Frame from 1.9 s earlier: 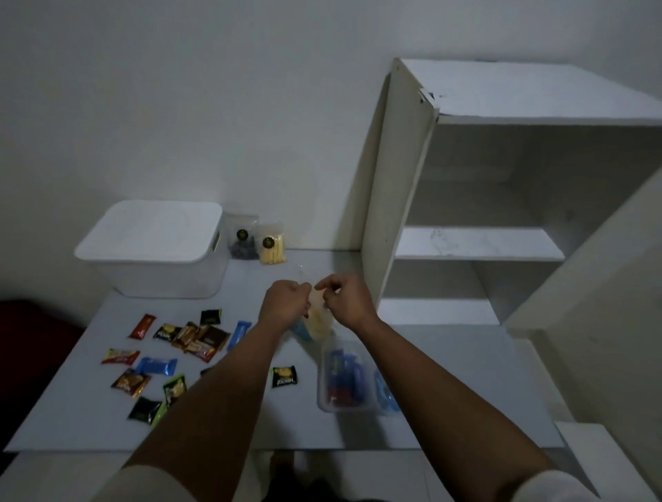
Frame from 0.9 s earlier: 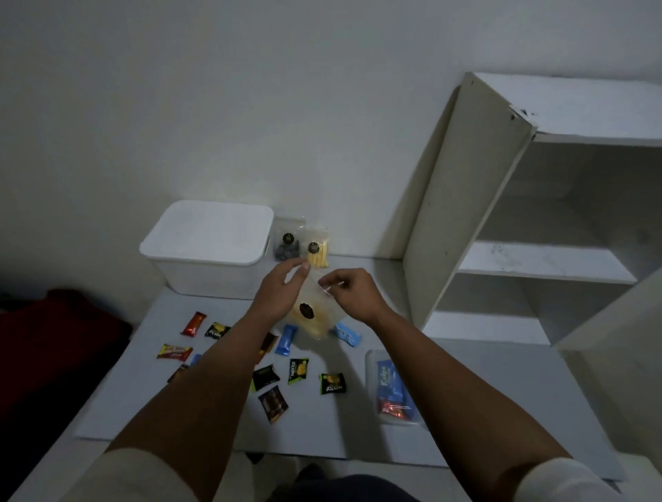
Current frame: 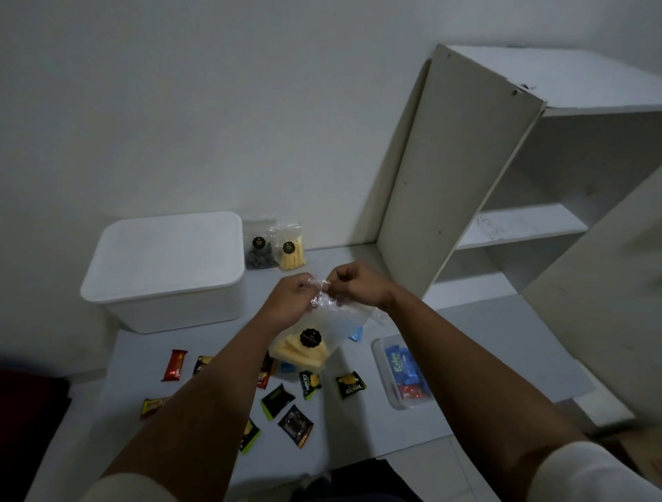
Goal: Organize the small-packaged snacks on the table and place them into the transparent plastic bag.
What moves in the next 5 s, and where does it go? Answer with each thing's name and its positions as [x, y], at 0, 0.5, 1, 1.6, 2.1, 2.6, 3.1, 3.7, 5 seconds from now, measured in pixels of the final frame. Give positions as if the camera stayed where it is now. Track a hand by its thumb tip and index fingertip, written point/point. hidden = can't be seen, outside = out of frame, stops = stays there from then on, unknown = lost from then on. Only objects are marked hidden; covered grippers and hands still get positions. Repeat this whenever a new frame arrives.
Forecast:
large clear bag of thick yellow snacks: [312, 333] [311, 317] [303, 304] [297, 312] [297, 325] [292, 336] [299, 340] [291, 334] [308, 339]
left hand: [317, 287]/[322, 296] [311, 275]/[313, 283] [296, 261]/[300, 272] [284, 268]/[290, 275] [291, 281]/[295, 290] [283, 287]/[286, 301] [292, 290]/[298, 309] [288, 285]/[291, 298] [288, 275]/[297, 296]
right hand: [326, 290]/[328, 294] [324, 279]/[329, 283] [327, 272]/[329, 276] [329, 272]/[322, 275] [321, 292]/[319, 296] [307, 294]/[311, 303] [308, 299]/[311, 304] [307, 297]/[312, 305] [335, 288]/[330, 303]

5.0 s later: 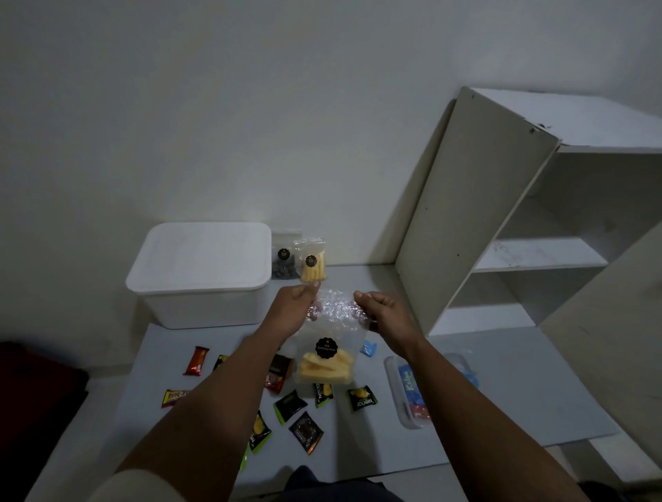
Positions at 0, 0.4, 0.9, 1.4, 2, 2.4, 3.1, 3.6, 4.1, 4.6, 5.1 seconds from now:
large clear bag of thick yellow snacks: [328, 342] [342, 332] [332, 334] [340, 329] [340, 322] [334, 309] [341, 313] [353, 279] [339, 259] stops
left hand: [315, 280]/[321, 300] [322, 270]/[315, 293] [324, 286]/[331, 294] [333, 297]/[338, 307] [334, 285]/[334, 296] [335, 289]/[337, 298] [348, 286]/[351, 293] [347, 281]/[336, 271] [334, 268]/[327, 275] [345, 286]/[340, 287] [360, 310]/[356, 308]
right hand: [357, 296]/[351, 310] [359, 289]/[351, 299] [341, 297]/[338, 305] [345, 301]/[342, 306] [344, 293]/[342, 299] [348, 291]/[344, 292] [347, 308]/[348, 292] [368, 268]/[365, 268] [348, 244]/[347, 247] [374, 286]/[381, 281] [393, 316]/[393, 320]

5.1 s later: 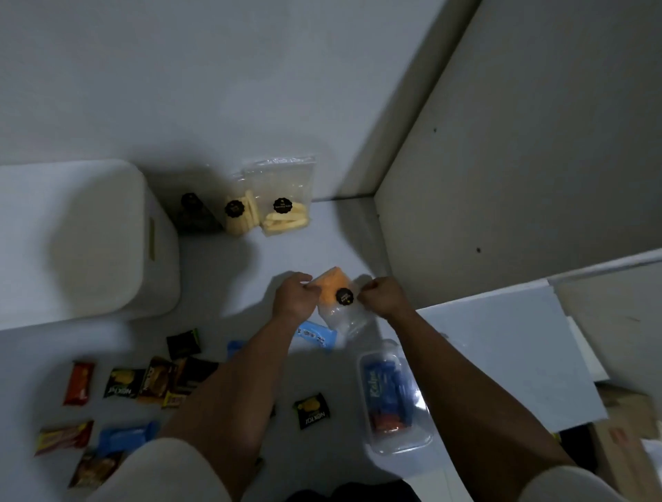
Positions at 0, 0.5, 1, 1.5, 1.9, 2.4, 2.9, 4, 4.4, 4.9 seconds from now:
clear bag of orange snacks: [340, 297] [325, 300] [284, 355] [255, 331] [259, 337] [256, 343] [269, 330] [252, 363] [251, 380] [249, 371]
left hand: [315, 289]/[311, 280] [338, 351]/[308, 350] [271, 366]/[276, 390] [217, 372]/[208, 397] [224, 377]/[234, 401] [228, 384]/[238, 404] [237, 384]/[240, 400] [215, 379]/[225, 386] [220, 393]/[227, 418] [204, 380]/[219, 403]
right hand: [362, 299]/[362, 300] [329, 309]/[329, 307] [284, 353]/[273, 348] [291, 357]/[273, 360] [241, 377]/[249, 369] [265, 376]/[265, 378] [290, 369]/[262, 366] [244, 401]/[250, 366] [248, 401]/[252, 391] [256, 402]/[264, 399]

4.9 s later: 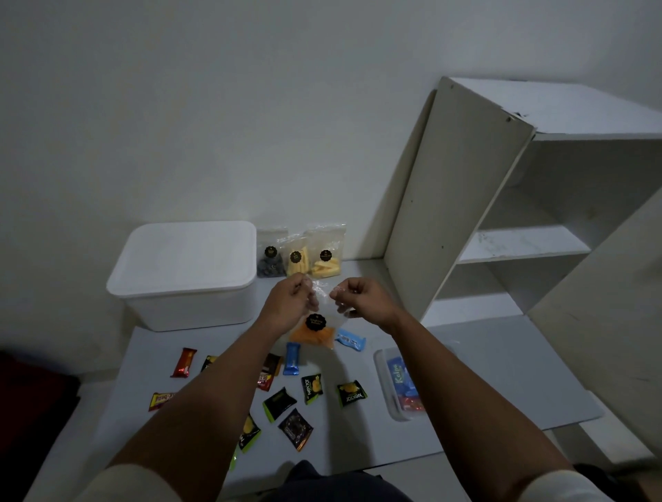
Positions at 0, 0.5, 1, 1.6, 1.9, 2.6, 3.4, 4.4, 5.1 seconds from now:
right hand: [332, 294]/[334, 300] [338, 291]/[343, 297] [342, 285]/[346, 293] [327, 287]/[328, 292] [322, 289]/[323, 298] [319, 296]/[319, 301] [333, 302]/[329, 310] [322, 296]/[321, 303] [326, 295]/[324, 299]

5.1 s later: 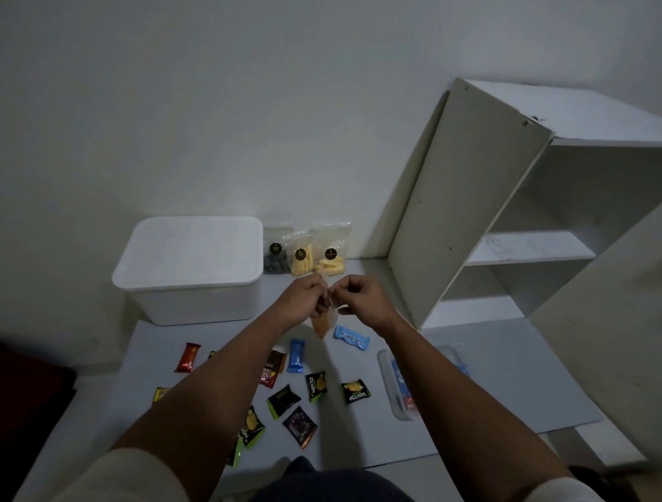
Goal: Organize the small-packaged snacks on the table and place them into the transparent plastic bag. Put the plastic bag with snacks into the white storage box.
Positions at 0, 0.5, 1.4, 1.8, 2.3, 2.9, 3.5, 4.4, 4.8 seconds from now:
clear bag of orange snacks: [323, 318] [328, 312] [352, 308] [367, 274] [360, 255] stops
left hand: [321, 289]/[326, 299] [325, 286]/[329, 295] [348, 277]/[350, 286] [363, 282]/[359, 280] [368, 260]/[352, 257] [354, 279]/[348, 280] [286, 314]/[285, 313] [150, 265]/[133, 263] [122, 249]/[109, 251]
right hand: [336, 294]/[333, 297] [340, 287]/[337, 292] [370, 302]/[362, 304] [381, 269]/[376, 270] [369, 250]/[371, 247] [369, 273]/[378, 268] [329, 314]/[338, 307] [246, 260]/[253, 259] [241, 262]/[246, 254]

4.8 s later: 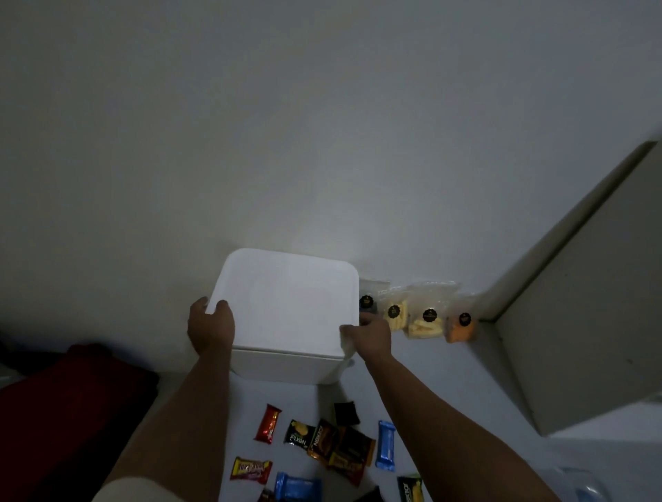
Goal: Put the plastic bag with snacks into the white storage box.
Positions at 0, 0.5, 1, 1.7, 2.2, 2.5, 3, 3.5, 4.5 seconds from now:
white storage box lid: [287, 301] [389, 311] [437, 388] [422, 373] stops
clear bag of dark snacks: [368, 301] [368, 301] [368, 301] [368, 301] [368, 301] [367, 301] [369, 302] [379, 301] [322, 286]
clear bag of thin yellow sticks: [394, 312] [394, 312] [394, 312] [394, 312] [394, 312] [398, 308] [399, 311] [400, 311] [377, 280]
left hand: [221, 305]/[208, 303] [316, 316]/[313, 307] [369, 390]/[371, 380] [377, 378]/[365, 368] [388, 320]/[352, 310] [382, 311]/[353, 304] [376, 304]/[350, 304] [363, 304]/[359, 308] [293, 284]/[299, 287]
right hand: [339, 332]/[344, 321] [463, 346]/[459, 343] [517, 419]/[516, 416] [487, 401]/[482, 396] [418, 324]/[414, 319] [395, 314]/[397, 312] [397, 309]/[412, 304] [411, 307]/[415, 311] [385, 293]/[397, 292]

